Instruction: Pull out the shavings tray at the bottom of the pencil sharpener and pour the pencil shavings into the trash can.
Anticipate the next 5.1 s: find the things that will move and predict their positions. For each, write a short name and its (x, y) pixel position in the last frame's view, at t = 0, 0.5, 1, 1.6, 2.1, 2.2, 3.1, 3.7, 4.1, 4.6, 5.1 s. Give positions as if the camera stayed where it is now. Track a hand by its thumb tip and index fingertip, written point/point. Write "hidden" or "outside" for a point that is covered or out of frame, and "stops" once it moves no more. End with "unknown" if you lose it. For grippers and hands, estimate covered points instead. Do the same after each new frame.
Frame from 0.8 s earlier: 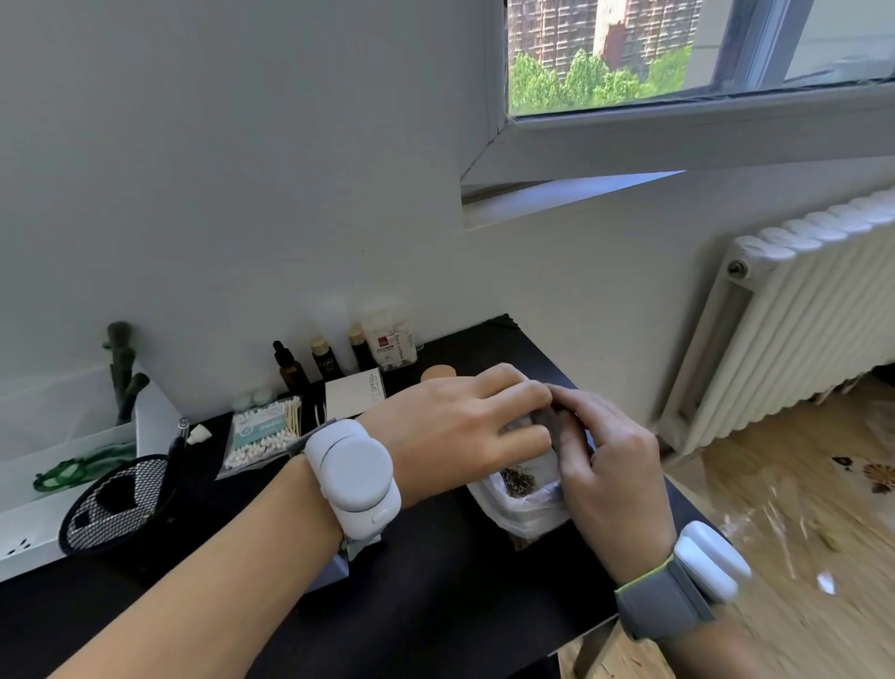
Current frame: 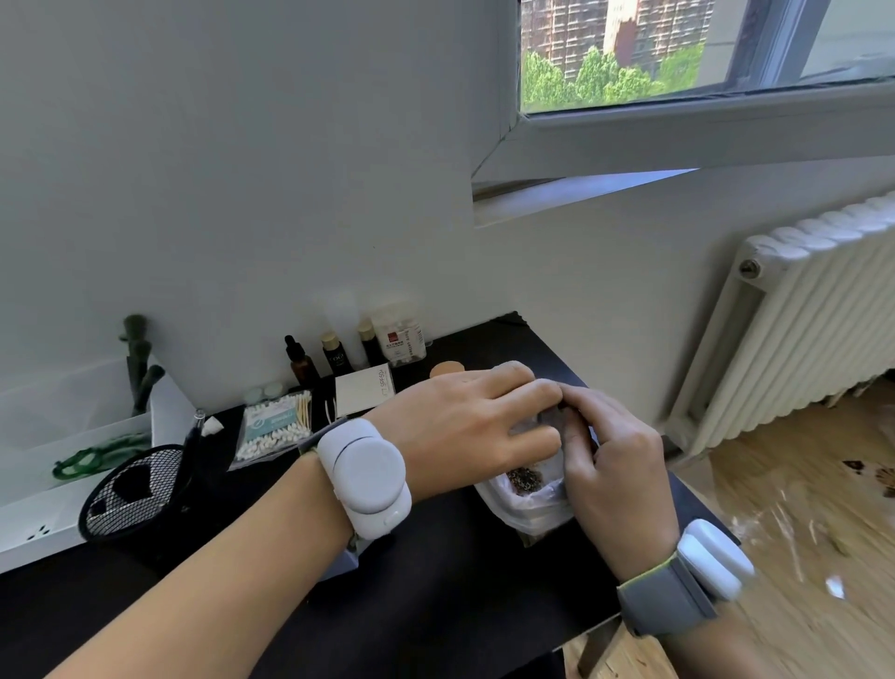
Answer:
clear plastic shavings tray: (531, 419) (522, 416) (508, 428) (516, 421) (523, 415) (521, 413) (460, 400) (207, 464) (159, 576) (217, 586) (252, 573)
light blue pencil sharpener: (340, 564) (340, 564) (340, 564) (340, 564) (340, 564) (340, 564) (340, 564) (340, 564) (340, 564) (319, 527) (317, 531)
left hand: (505, 400)/(521, 424) (499, 407)/(515, 427) (483, 405)/(543, 390) (499, 395)/(535, 396) (511, 392)/(514, 420) (509, 395)/(510, 424) (456, 436)/(435, 366) (200, 529)/(165, 438) (157, 641)/(121, 552) (224, 639)/(186, 573) (258, 617)/(234, 551)
right hand: (567, 413)/(546, 387) (569, 414)/(546, 384) (569, 416)/(546, 384) (571, 416)/(551, 387) (567, 417)/(548, 389) (568, 418)/(550, 390) (562, 415)/(553, 384) (337, 475)/(334, 410) (292, 583)/(315, 452) (329, 569)/(323, 484) (323, 568)/(320, 481)

